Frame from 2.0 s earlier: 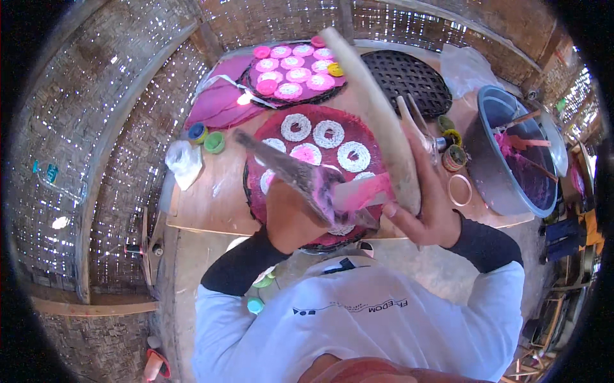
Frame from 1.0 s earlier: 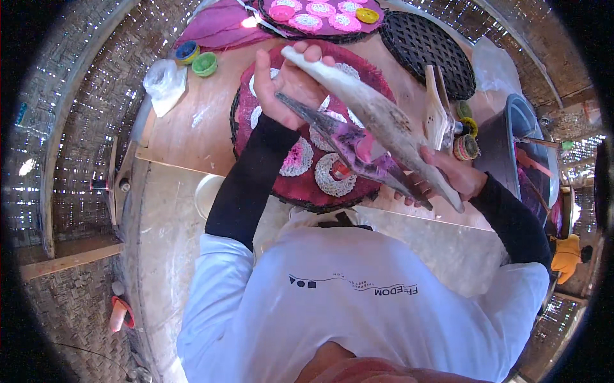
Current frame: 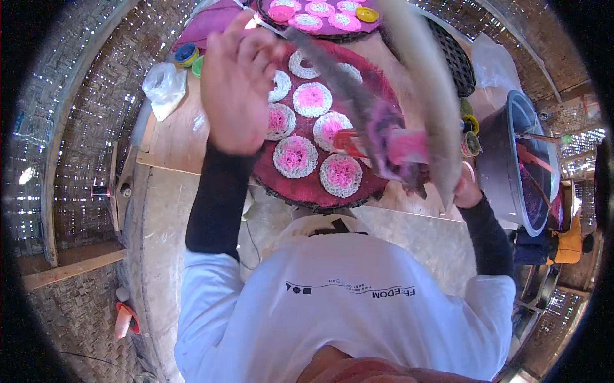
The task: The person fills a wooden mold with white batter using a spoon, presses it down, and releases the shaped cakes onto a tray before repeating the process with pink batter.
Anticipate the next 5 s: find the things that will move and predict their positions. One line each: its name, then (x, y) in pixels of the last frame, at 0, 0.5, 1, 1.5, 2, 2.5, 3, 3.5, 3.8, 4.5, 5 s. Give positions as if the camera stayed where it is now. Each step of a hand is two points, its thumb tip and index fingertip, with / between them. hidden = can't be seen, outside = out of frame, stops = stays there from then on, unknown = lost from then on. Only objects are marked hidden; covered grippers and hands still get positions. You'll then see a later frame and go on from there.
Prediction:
wooden batter press with red nozzle: (408, 129) (456, 111) (441, 106) (439, 106) (305, 137) (284, 151) (312, 133) (342, 136) (336, 117) (377, 108) (392, 66)
round tray with red mesh and pink-centered white cakes: (317, 123) (318, 123) (314, 138) (315, 132) stops
left hand: (214, 44)/(264, 23) (311, 211)/(316, 216) (251, 199)/(252, 199) (218, 106)/(195, 96) (132, 140)/(172, 82) (162, 152)/(185, 152) (149, 127)/(184, 126) (211, 116)/(233, 126) (174, 92)/(207, 105) (263, 66)/(282, 83) (278, 2)/(292, 23)
right hand: (459, 181)/(421, 151) (481, 168)/(425, 130) (466, 156)/(421, 135) (477, 156)/(426, 137) (371, 125)/(357, 143) (330, 138)/(332, 151) (380, 122)/(366, 139) (382, 131)/(390, 153) (391, 119)/(377, 124) (413, 108)/(412, 130) (433, 70)/(416, 94)

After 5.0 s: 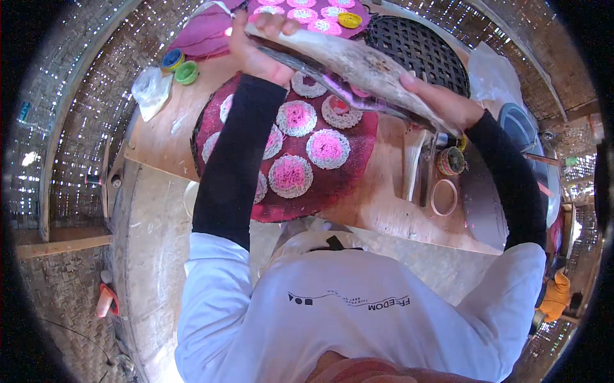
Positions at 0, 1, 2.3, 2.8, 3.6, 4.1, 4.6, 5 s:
wooden batter press with red nozzle: (353, 73) (326, 64) (342, 120) (341, 123) (425, 98) (385, 87) (328, 124) (360, 151)
round tray with red mesh and pink-centered white cakes: (286, 142) (286, 142) (286, 142) (286, 142) (284, 136) (246, 162) (212, 173) (270, 55)
left hand: (237, 13)/(250, 34) (227, 18)/(238, 28) (246, 66)/(254, 85) (219, 85)/(244, 83) (267, 206)/(278, 216) (185, 235)/(184, 210) (142, 282)/(133, 242) (160, 93)/(175, 69)
right hand: (401, 77)/(388, 104) (350, 56)/(368, 86) (376, 124)/(390, 157) (395, 146)/(395, 172) (455, 150)/(423, 142) (413, 138)/(411, 137) (371, 147)/(379, 118) (393, 59)/(377, 53)

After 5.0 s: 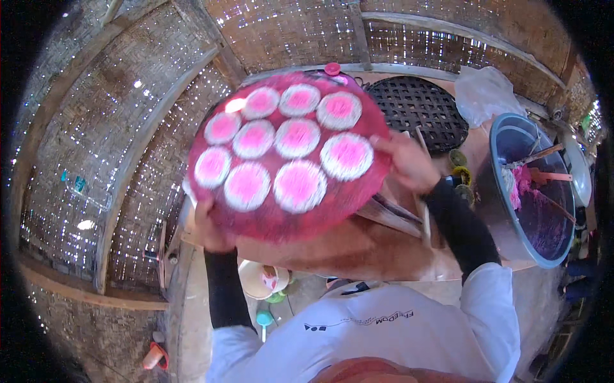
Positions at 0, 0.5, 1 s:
round tray with red mesh and pink-centered white cakes: (286, 155) (319, 72) (319, 96)
left hand: (208, 196)/(216, 177) (254, 85)/(261, 89) (269, 123)/(266, 120)
right hand: (376, 135)/(363, 133) (373, 74)/(369, 75) (369, 92)/(369, 94)

